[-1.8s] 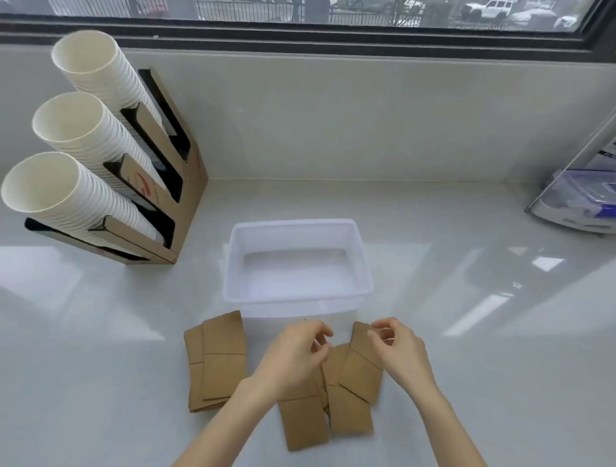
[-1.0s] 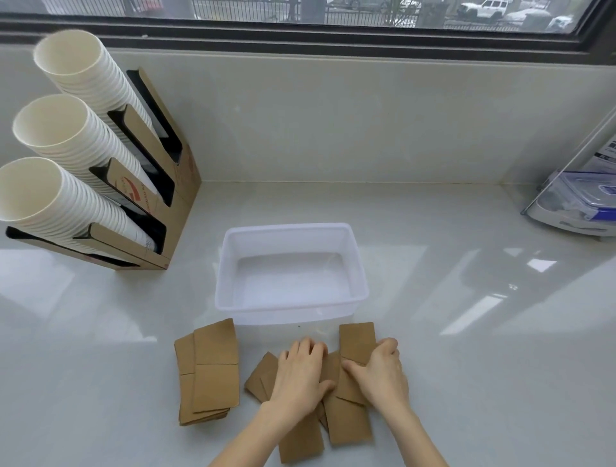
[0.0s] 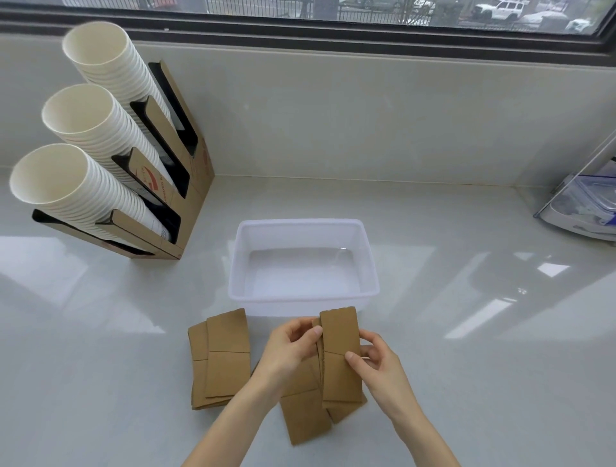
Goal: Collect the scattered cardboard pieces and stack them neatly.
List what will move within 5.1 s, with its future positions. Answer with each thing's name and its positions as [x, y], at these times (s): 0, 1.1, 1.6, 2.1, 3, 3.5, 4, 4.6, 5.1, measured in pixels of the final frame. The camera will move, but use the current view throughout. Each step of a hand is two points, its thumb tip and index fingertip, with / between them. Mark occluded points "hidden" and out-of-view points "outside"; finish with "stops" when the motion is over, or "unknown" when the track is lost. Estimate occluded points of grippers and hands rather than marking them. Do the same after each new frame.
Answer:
brown cardboard sleeve bundle: [341, 354] [352, 357] [345, 366] [334, 369] [357, 361] [361, 360] [374, 352] [331, 358] [325, 359]
brown cardboard sleeve: [303, 397] [306, 405] [312, 386] [311, 350] hidden hidden hidden hidden hidden
brown cardboard sleeve: hidden hidden hidden [310, 385] [310, 385] [324, 364] [324, 365] hidden hidden
left hand: [320, 326]/[330, 321] [310, 379]/[296, 339] [303, 338]/[317, 336] [305, 328]/[322, 320] [322, 374]/[297, 346] [322, 356]/[312, 344] [306, 332]/[317, 341] [324, 335]/[335, 340] [325, 336]/[337, 338]
right hand: [346, 351]/[346, 331] [359, 353]/[358, 337] [351, 360]/[347, 345] [340, 366]/[335, 349] [363, 359]/[359, 344] [366, 357]/[363, 344] [378, 352]/[370, 337] [339, 358]/[329, 342] [328, 352]/[323, 340]

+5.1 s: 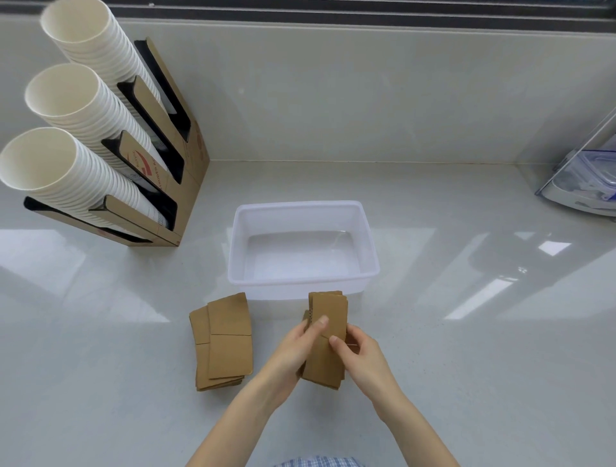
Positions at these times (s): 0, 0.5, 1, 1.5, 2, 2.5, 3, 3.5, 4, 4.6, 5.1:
brown cardboard sleeve bundle: [326, 339] [298, 337] [295, 339] [301, 342] [313, 339] [324, 327] [321, 326] [315, 326] [317, 325] [315, 322] [304, 339]
left hand: [326, 317]/[338, 318] [301, 321]/[305, 314] [297, 324]/[298, 317] [305, 325]/[305, 317] [319, 326]/[315, 314] [327, 332]/[325, 303] [316, 339]/[325, 313] [310, 341]/[314, 312] [314, 339]/[319, 314] [312, 330]/[308, 309] [280, 309]/[282, 301]
right hand: [330, 333]/[324, 321] [338, 330]/[342, 313] [348, 340]/[358, 328] [345, 330]/[343, 328] [323, 339]/[330, 339] [330, 328]/[335, 312] [325, 338]/[328, 318] [331, 339]/[321, 319] [330, 335]/[321, 312] [324, 326]/[323, 309] [311, 335]/[306, 314]

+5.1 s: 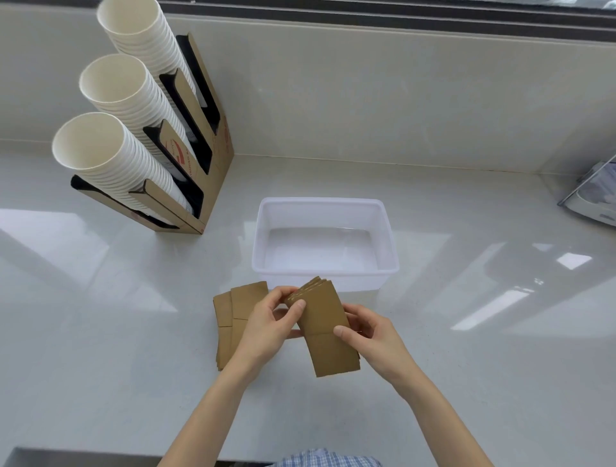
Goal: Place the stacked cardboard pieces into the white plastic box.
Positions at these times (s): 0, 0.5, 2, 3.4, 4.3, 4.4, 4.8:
brown cardboard sleeve bundle: [325, 327] [291, 317] [251, 319] [252, 331] [306, 313] [312, 315] [326, 315]
left hand: [303, 298]/[306, 290] [261, 295]/[263, 289] [223, 290]/[208, 280] [247, 310]/[262, 297] [300, 304]/[284, 292] [304, 315]/[291, 295] [312, 343]/[297, 289]
right hand: [332, 324]/[329, 303] [317, 330]/[312, 316] [259, 311]/[274, 305] [248, 328]/[264, 280] [310, 340]/[314, 302] [317, 342]/[320, 305] [344, 345]/[347, 288]

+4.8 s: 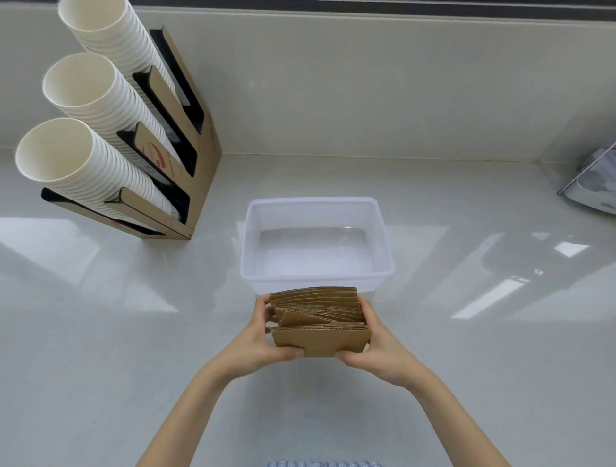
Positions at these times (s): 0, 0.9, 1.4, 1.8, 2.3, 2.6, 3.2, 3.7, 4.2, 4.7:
brown cardboard sleeve bundle: [319, 323] [326, 334] [328, 333] [326, 326] [328, 333] [328, 313] [315, 274] [302, 232] [294, 244] [292, 236]
left hand: [304, 354]/[288, 297] [312, 363]/[293, 293] [301, 359]/[304, 302] [302, 351]/[300, 300] [303, 354]/[304, 312] [304, 325]/[309, 296] [288, 272]/[295, 262] [274, 214]/[287, 215] [289, 226]/[277, 221] [274, 208]/[271, 205]
right hand: [338, 354]/[340, 293] [346, 362]/[363, 301] [356, 361]/[353, 309] [350, 348]/[354, 296] [352, 341]/[350, 301] [357, 315]/[346, 289] [342, 272]/[343, 235] [317, 241]/[320, 230] [297, 224]/[302, 232] [289, 220]/[289, 227]

